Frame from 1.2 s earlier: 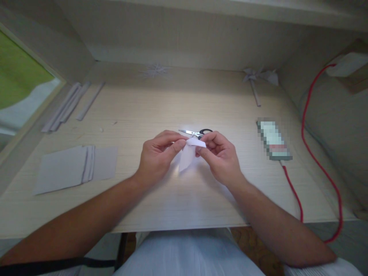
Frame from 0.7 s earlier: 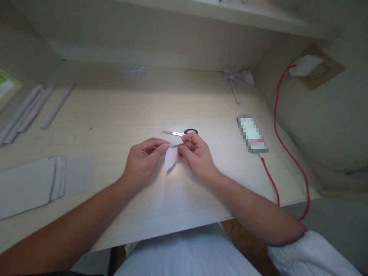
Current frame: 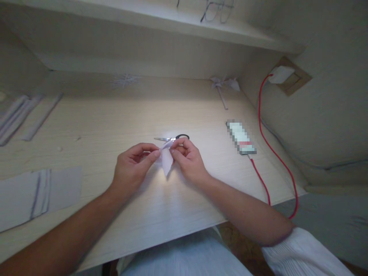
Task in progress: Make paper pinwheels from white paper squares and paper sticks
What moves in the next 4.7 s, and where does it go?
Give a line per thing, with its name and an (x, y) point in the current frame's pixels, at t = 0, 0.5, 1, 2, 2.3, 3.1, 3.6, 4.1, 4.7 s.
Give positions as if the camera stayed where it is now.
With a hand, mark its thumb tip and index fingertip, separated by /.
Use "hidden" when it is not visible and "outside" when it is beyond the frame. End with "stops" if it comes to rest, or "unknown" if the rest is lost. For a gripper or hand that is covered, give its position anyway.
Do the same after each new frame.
white paper pinwheel head: (166, 154) (167, 159) (165, 158) (167, 161) (165, 157) (160, 159) (183, 133) (187, 133) (187, 133)
rolled white paper stick: (44, 117) (44, 117) (44, 117) (44, 117) (44, 117) (42, 107) (116, 114) (160, 135) (159, 136)
left hand: (161, 152)/(159, 151) (163, 155)/(163, 155) (161, 152)/(161, 154) (165, 157)/(164, 158) (159, 154)/(161, 154) (59, 108)/(57, 110) (120, 122)/(122, 114) (159, 142)/(165, 132) (159, 144)/(165, 134)
right hand: (169, 150)/(173, 148) (167, 151)/(170, 147) (167, 153)/(173, 157) (165, 156)/(168, 163) (166, 153)/(166, 156) (161, 155)/(164, 161) (185, 134)/(185, 140) (191, 131)/(191, 138) (191, 132)/(189, 139)

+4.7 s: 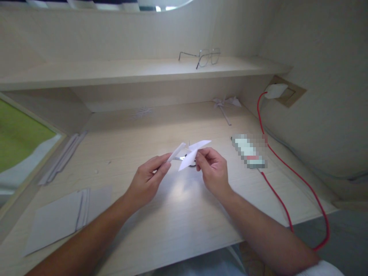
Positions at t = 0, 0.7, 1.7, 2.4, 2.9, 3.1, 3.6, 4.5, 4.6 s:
white paper pinwheel head: (193, 153) (191, 155) (192, 144) (198, 140) (204, 138) (200, 139) stops
rolled white paper stick: (171, 158) (175, 160) (179, 162) (190, 175) (203, 172) (200, 172) stops
left hand: (171, 164)/(175, 155) (177, 167)/(179, 158) (182, 160)/(186, 155) (196, 158)/(196, 156) (204, 157)/(204, 155) (200, 156)/(201, 155) stops
right hand: (195, 153)/(195, 158) (195, 152)/(195, 160) (196, 151)/(197, 157) (244, 147)/(247, 150) (248, 168)/(254, 155) (248, 166)/(253, 157) stops

